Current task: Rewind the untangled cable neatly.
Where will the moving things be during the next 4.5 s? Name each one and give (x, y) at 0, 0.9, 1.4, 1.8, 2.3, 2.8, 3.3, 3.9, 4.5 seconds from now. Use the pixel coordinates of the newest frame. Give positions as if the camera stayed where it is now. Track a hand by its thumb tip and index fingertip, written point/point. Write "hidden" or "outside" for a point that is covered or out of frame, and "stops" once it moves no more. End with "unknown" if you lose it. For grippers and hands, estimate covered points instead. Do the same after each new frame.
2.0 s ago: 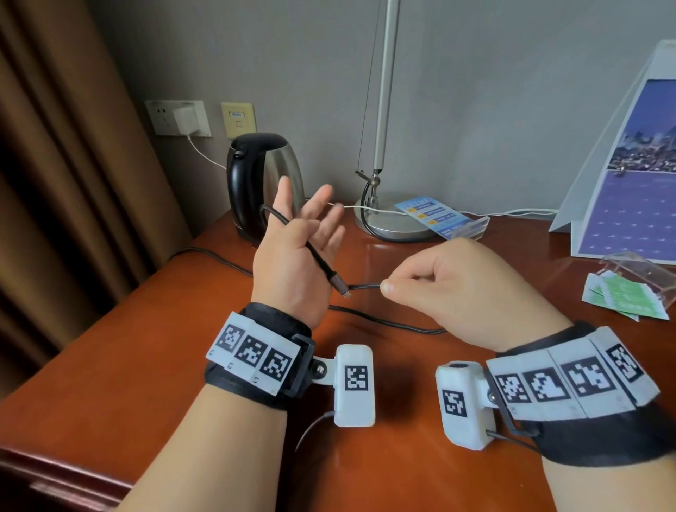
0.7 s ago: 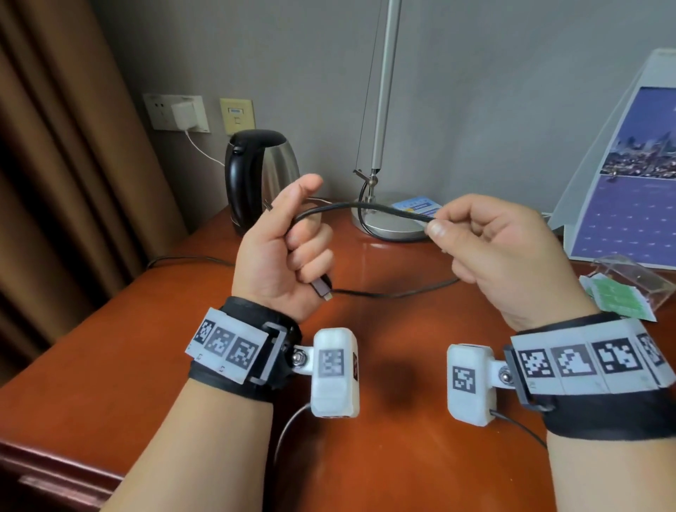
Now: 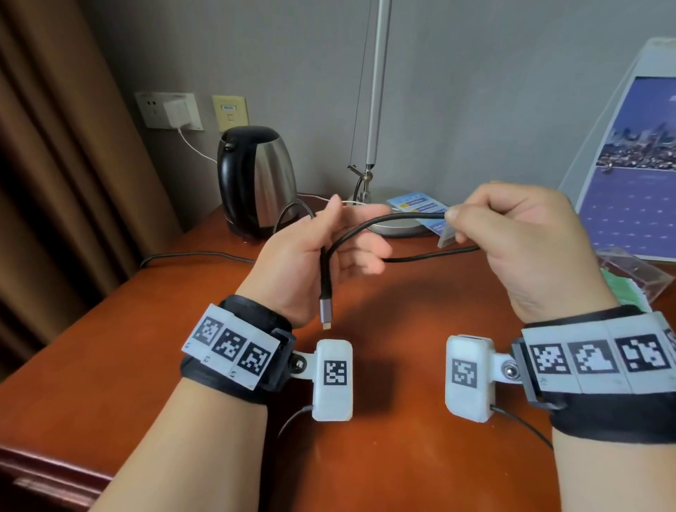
long black USB cable: (349, 232) (359, 226) (437, 182) (427, 196) (403, 227) (392, 219) (398, 235) (410, 250) (410, 240)
left hand: (336, 199)/(383, 216) (394, 220)/(409, 246) (438, 189)/(470, 208) (428, 203)/(442, 223) (427, 244)/(444, 246) (416, 225)/(439, 229) (437, 265)/(431, 276) (454, 286)/(447, 322) (446, 260)/(455, 274)
right hand: (451, 210)/(457, 238) (438, 217)/(460, 244) (479, 168)/(434, 184) (452, 188)/(435, 216) (455, 190)/(449, 214) (445, 192)/(445, 227) (448, 194)/(456, 224) (449, 193)/(455, 223) (455, 191)/(456, 217)

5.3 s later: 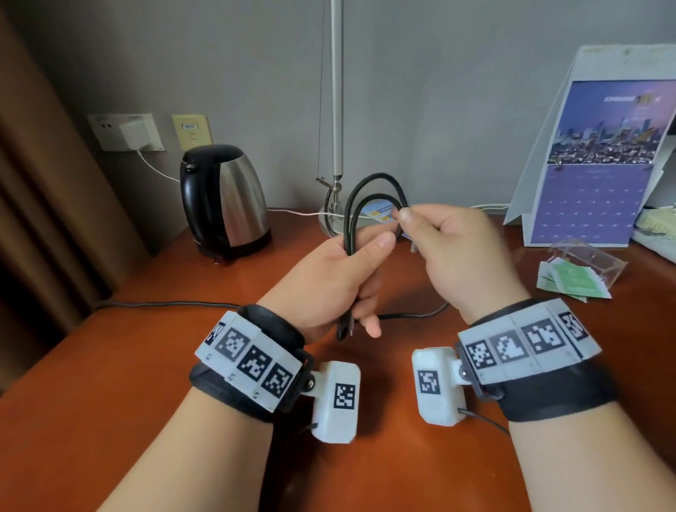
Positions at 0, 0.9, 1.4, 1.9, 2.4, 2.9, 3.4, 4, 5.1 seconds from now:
long black USB cable: (351, 238) (218, 159) outside (201, 167) (323, 255) (313, 244) (334, 255) (351, 197) (375, 213)
left hand: (391, 238)/(413, 230) (226, 142)/(233, 162) outside (249, 175)/(232, 174) (319, 155)/(334, 216) (336, 308)/(352, 248) (346, 334)/(417, 276) (386, 225)/(413, 209) (416, 238)/(419, 263)
right hand: (404, 209)/(400, 231) (312, 236)/(309, 269) (321, 250)/(361, 289) (349, 271)/(389, 290) (348, 207)/(323, 233) (346, 171)/(355, 164) (365, 201)/(369, 213) (391, 128)/(415, 149) (415, 170)/(421, 180)

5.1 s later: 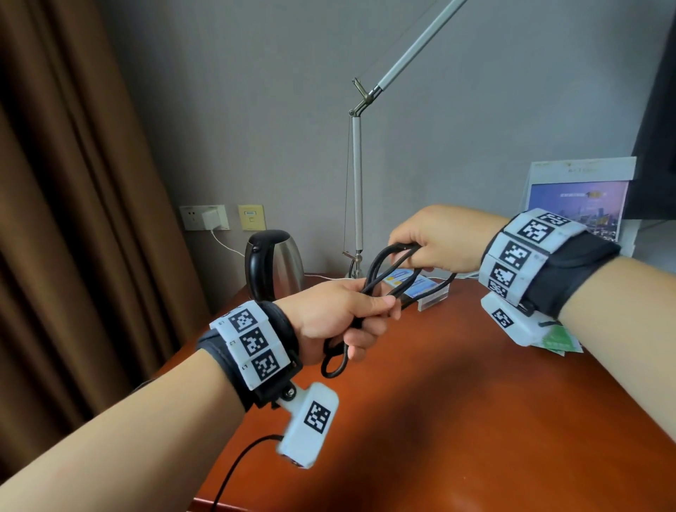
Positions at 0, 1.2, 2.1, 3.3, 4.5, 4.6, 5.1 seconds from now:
long black USB cable: (372, 285) (324, 279) (320, 275) (342, 282) (346, 283) (345, 283) (343, 292)
left hand: (394, 300)/(395, 315) (321, 262)/(285, 313) (332, 245)/(333, 275) (361, 317)/(362, 291) (356, 308)/(381, 289) (356, 310)/(385, 294) (335, 322)/(356, 315)
right hand: (397, 259)/(402, 265) (444, 223)/(469, 228) (372, 269)/(386, 290) (343, 230)/(364, 232) (365, 259)/(356, 265) (367, 259)/(355, 263) (368, 266)/(366, 272)

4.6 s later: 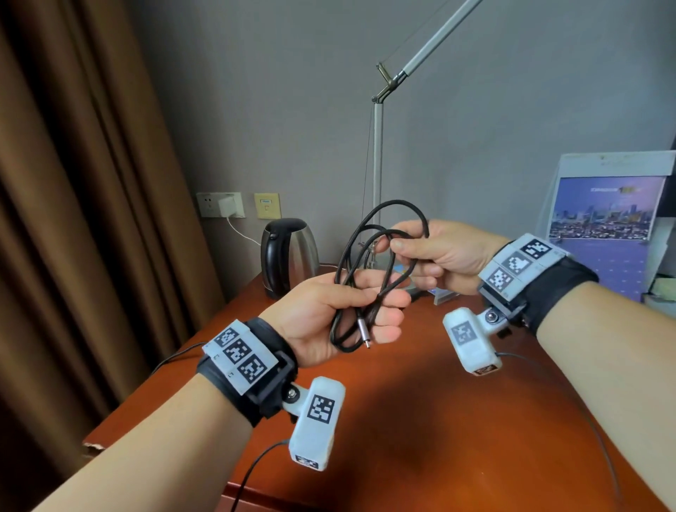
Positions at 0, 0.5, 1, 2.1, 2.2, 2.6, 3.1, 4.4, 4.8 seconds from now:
long black USB cable: (368, 272) (363, 282) (366, 286) (371, 290) (372, 286) (377, 296) (363, 270) (326, 224) (238, 188)
left hand: (379, 300)/(409, 285) (354, 311)/(376, 305) (361, 330)/(387, 307) (356, 335)/(391, 326) (360, 335)/(394, 325) (357, 342)/(384, 326) (378, 281)/(396, 296) (346, 231)/(353, 238) (254, 185)/(259, 184)
right hand: (390, 249)/(378, 252) (389, 256)/(387, 262) (365, 243)/(393, 267) (372, 237)/(399, 264) (369, 250)/(404, 256) (383, 273)/(409, 265) (408, 231)/(396, 251) (360, 285)/(355, 265) (377, 305)/(382, 324)

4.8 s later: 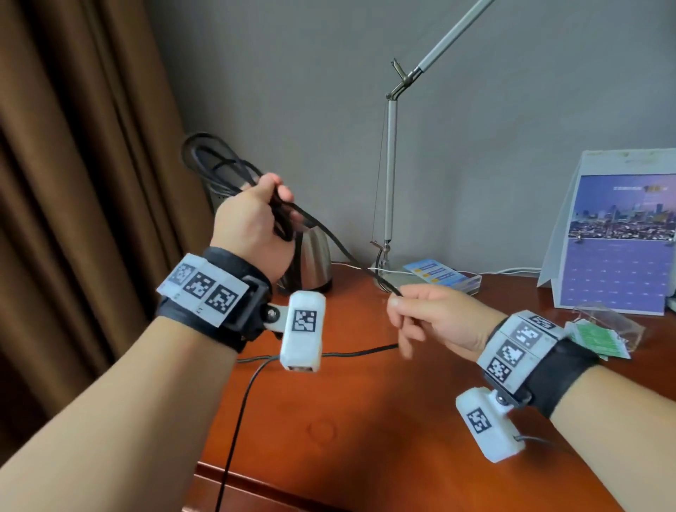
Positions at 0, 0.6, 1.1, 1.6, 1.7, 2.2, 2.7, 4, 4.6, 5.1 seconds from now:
long black USB cable: (254, 185) (366, 267) (375, 284) (383, 286) (382, 283) (393, 294) (390, 306) (383, 282) (376, 276) (369, 225)
left hand: (269, 182)/(274, 181) (377, 288)/(387, 272) (394, 260)/(422, 292) (396, 330)/(424, 302) (388, 325)/(421, 294) (384, 323)/(396, 306) (370, 342)/(403, 317) (412, 308)/(439, 300) (409, 304)/(414, 300) (402, 225)/(369, 246)
right hand: (391, 303)/(395, 323) (391, 269)/(389, 264) (392, 261)/(391, 218) (398, 264)/(388, 244) (408, 252)/(393, 246) (434, 255)/(416, 247) (435, 261)/(421, 271) (417, 224)/(425, 236) (407, 247)/(407, 250) (404, 221)/(390, 259)

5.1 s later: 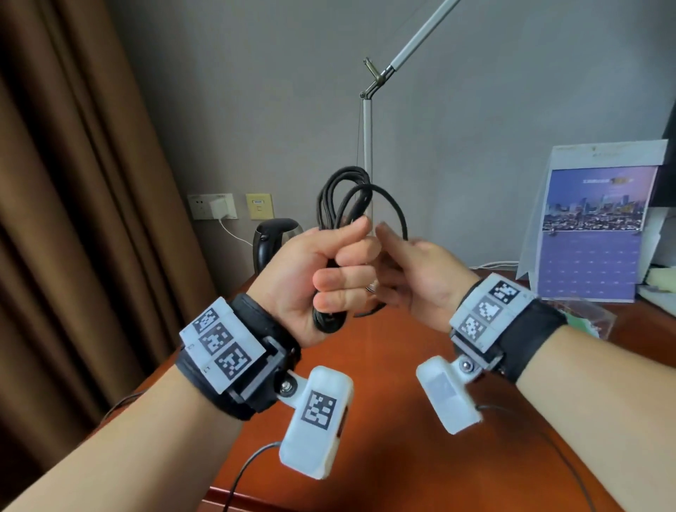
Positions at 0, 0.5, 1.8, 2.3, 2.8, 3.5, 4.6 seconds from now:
long black USB cable: (340, 227) (334, 233) (133, 186) (314, 224) (361, 260) (380, 257) (375, 259)
left hand: (372, 225)/(340, 248) (363, 229)/(379, 259) (142, 161)/(155, 180) (344, 222)/(339, 245) (386, 235)/(367, 311) (380, 204)/(390, 271) (394, 288)/(396, 267)
right hand: (377, 221)/(365, 260) (376, 188)/(378, 237) (396, 281)/(416, 312) (360, 308)/(382, 319) (394, 250)/(397, 261) (415, 204)/(410, 216) (396, 221)/(403, 234)

